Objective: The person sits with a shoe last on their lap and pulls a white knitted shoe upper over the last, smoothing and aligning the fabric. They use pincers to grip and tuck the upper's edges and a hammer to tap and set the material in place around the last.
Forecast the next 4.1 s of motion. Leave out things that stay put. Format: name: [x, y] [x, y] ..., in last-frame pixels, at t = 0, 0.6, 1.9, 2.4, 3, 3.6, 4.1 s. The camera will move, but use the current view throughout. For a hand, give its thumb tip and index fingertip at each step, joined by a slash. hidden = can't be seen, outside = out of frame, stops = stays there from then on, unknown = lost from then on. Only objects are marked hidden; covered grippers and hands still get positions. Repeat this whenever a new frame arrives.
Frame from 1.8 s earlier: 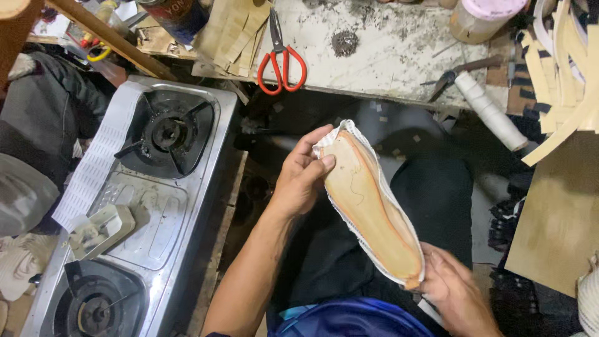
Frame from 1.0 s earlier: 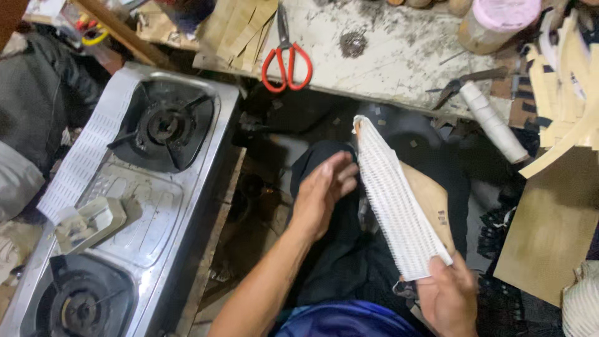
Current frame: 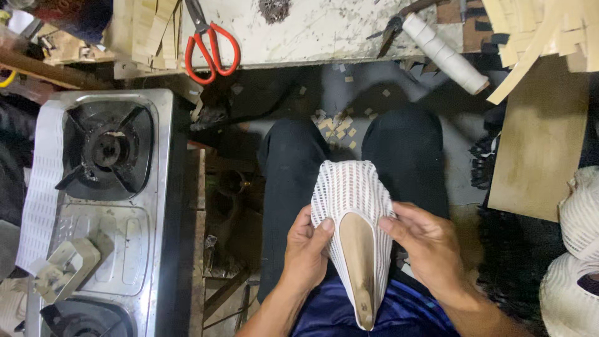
shoe last with white knitted upper: [354, 236] [360, 238] [333, 187] [337, 155] [340, 166] [338, 173] [341, 178]
pincers with white-wrapped handles: [408, 270] [408, 270] [403, 262] [397, 244] [397, 171] [405, 168] [412, 168]
left hand: [328, 220]/[331, 206] [327, 213]/[325, 213] [295, 177]/[337, 162] [364, 178]/[352, 143] [371, 180]/[366, 163] [369, 180]/[369, 165] [374, 185]/[371, 171]
right hand: [387, 221]/[383, 203] [404, 216]/[401, 211] [407, 268]/[413, 256] [400, 257]/[402, 226] [401, 182]/[390, 171] [406, 173]/[396, 170] [419, 174]/[408, 168]

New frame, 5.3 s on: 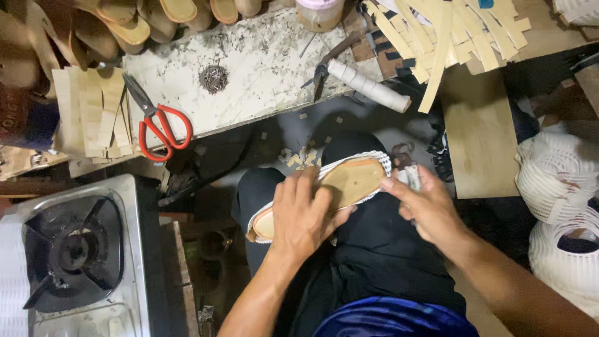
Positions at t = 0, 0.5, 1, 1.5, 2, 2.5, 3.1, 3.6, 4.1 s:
shoe last with white knitted upper: [320, 195] [350, 232] [336, 239] [353, 246] [346, 243] [350, 246] [346, 244] [343, 240] [339, 237]
pincers with white-wrapped handles: [406, 170] [369, 171] [370, 181] [381, 220] [371, 219] [378, 226] [359, 219] [357, 221] [385, 248]
left hand: [349, 211]/[326, 195] [352, 250]/[303, 214] [330, 217]/[326, 194] [350, 228]/[353, 202] [342, 226]/[345, 193] [348, 210]/[354, 200] [336, 224]/[338, 191] [332, 226]/[332, 189] [322, 226]/[321, 191]
right hand: [394, 183]/[393, 171] [356, 207]/[354, 169] [364, 202]/[359, 187] [394, 235]/[379, 241] [372, 232]/[378, 227] [378, 238]/[381, 236] [360, 226]/[370, 222] [386, 249]/[383, 241] [389, 258]/[400, 258]

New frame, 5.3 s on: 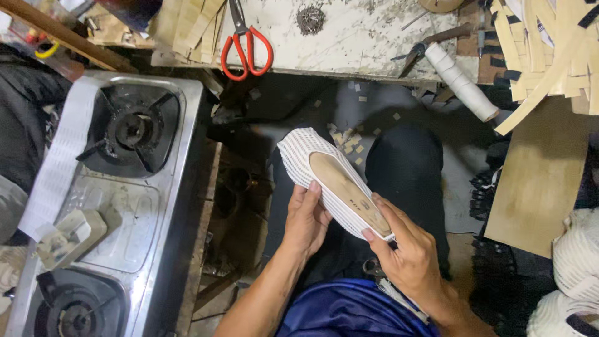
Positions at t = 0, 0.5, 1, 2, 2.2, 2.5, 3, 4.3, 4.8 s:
shoe last with white knitted upper: [337, 185] [370, 189] [362, 168] [348, 263] [340, 252] [310, 189] [348, 160] [348, 169] [358, 168]
pincers with white-wrapped handles: [388, 285] [388, 285] [388, 285] [388, 285] [388, 285] [379, 276] [382, 264] [415, 162] [413, 177]
left hand: [316, 186]/[321, 170] [355, 195]/[359, 175] [355, 179]/[369, 162] [311, 233]/[377, 235] [307, 217]/[373, 231] [274, 167]/[333, 171] [367, 183]/[369, 155] [372, 183]/[373, 171] [373, 184]/[379, 175]
right hand: [367, 230]/[379, 199] [399, 227]/[396, 197] [367, 156]/[369, 148] [388, 239]/[385, 238] [380, 226]/[378, 224] [379, 273]/[386, 262] [386, 279]/[388, 259] [416, 176]/[422, 186] [416, 197]/[421, 194]

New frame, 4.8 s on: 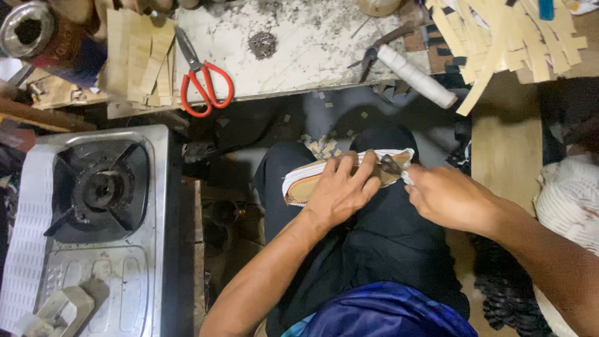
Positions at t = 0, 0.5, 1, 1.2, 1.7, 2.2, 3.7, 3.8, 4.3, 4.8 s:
shoe last with white knitted upper: [346, 176] [338, 176] [337, 175] [338, 177] [336, 187] [333, 167] [342, 162] [344, 163] [342, 162] [345, 156]
pincers with white-wrapped handles: [401, 173] [435, 167] [395, 181] [434, 181] [426, 198] [349, 228] [342, 226] [349, 223] [344, 211] [343, 205]
left hand: [365, 188]/[368, 178] [355, 192]/[360, 181] [360, 193]/[359, 182] [360, 194]/[359, 182] [400, 171]/[393, 155] [300, 207]/[290, 186] [318, 199]/[314, 177] [318, 202]/[314, 179] [314, 200]/[313, 177] [324, 192]/[316, 180]
right hand: [408, 191]/[412, 186] [417, 179]/[411, 174] [392, 187]/[388, 190] [398, 180]/[393, 180] [413, 200]/[402, 203] [348, 230]/[343, 234] [347, 227]/[341, 212] [350, 225]/[343, 213] [346, 214]/[342, 197] [355, 213]/[356, 207]

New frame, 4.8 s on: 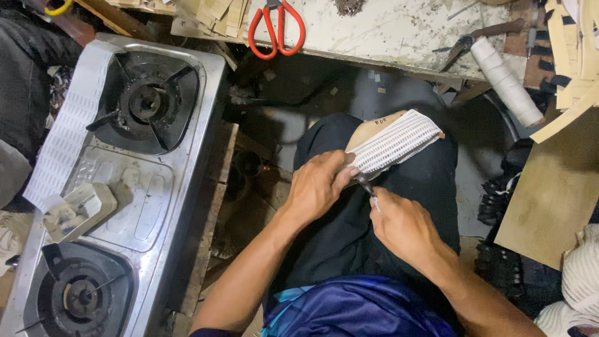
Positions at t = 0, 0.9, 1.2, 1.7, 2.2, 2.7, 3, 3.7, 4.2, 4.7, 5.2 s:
shoe last with white knitted upper: [387, 145] [386, 149] [385, 151] [406, 210] [373, 179] [367, 199] [378, 208] [391, 215] stops
pincers with white-wrapped handles: [370, 192] [375, 189] [368, 195] [466, 176] [427, 262] [426, 218] [439, 216] [434, 195] [430, 195] [443, 208] [438, 203]
left hand: [353, 173]/[349, 160] [342, 172]/[348, 149] [334, 180]/[346, 148] [335, 205]/[349, 173] [333, 163]/[345, 148] [340, 177]/[352, 137] [391, 195]/[380, 152] [415, 207]/[412, 153] [416, 203]/[410, 152] [409, 190]/[411, 158] [411, 209]/[407, 160]
right hand: [375, 205]/[377, 199] [368, 197]/[373, 197] [370, 199]/[374, 203] [468, 190]/[446, 186] [405, 240]/[421, 224] [424, 224]/[408, 220] [430, 228]/[427, 225] [459, 214]/[448, 202] [441, 217]/[428, 177] [440, 220]/[433, 193] [455, 228]/[438, 188]

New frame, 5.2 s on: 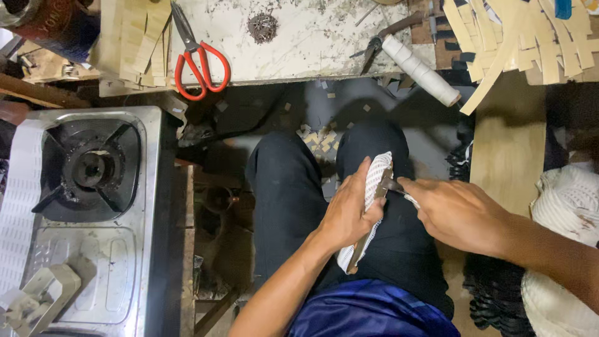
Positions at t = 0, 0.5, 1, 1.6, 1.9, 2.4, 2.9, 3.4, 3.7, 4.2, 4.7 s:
shoe last with white knitted upper: [365, 213] [365, 214] [364, 214] [365, 209] [356, 214] [357, 216] [342, 223] [355, 232] [376, 236] [376, 231] [366, 225]
pincers with white-wrapped handles: [402, 192] [402, 194] [398, 187] [396, 194] [401, 198] [384, 203] [393, 229] [406, 243] [420, 238] [418, 229] [403, 227]
left hand: [380, 204]/[364, 159] [380, 204]/[364, 158] [381, 202]/[369, 157] [365, 180]/[365, 152] [358, 186]/[355, 154] [365, 206]/[353, 160] [344, 223]/[343, 175] [360, 242]/[368, 207] [374, 248]/[388, 212] [372, 242]/[387, 203] [372, 235]/[374, 188]
right hand: [423, 211]/[399, 177] [418, 216]/[393, 185] [424, 208]/[402, 177] [405, 213]/[391, 179] [399, 208]/[394, 197] [383, 214]/[393, 215] [391, 235]/[378, 237] [414, 261]/[399, 266] [438, 259]/[446, 260] [433, 259]/[414, 218] [404, 242]/[401, 213]

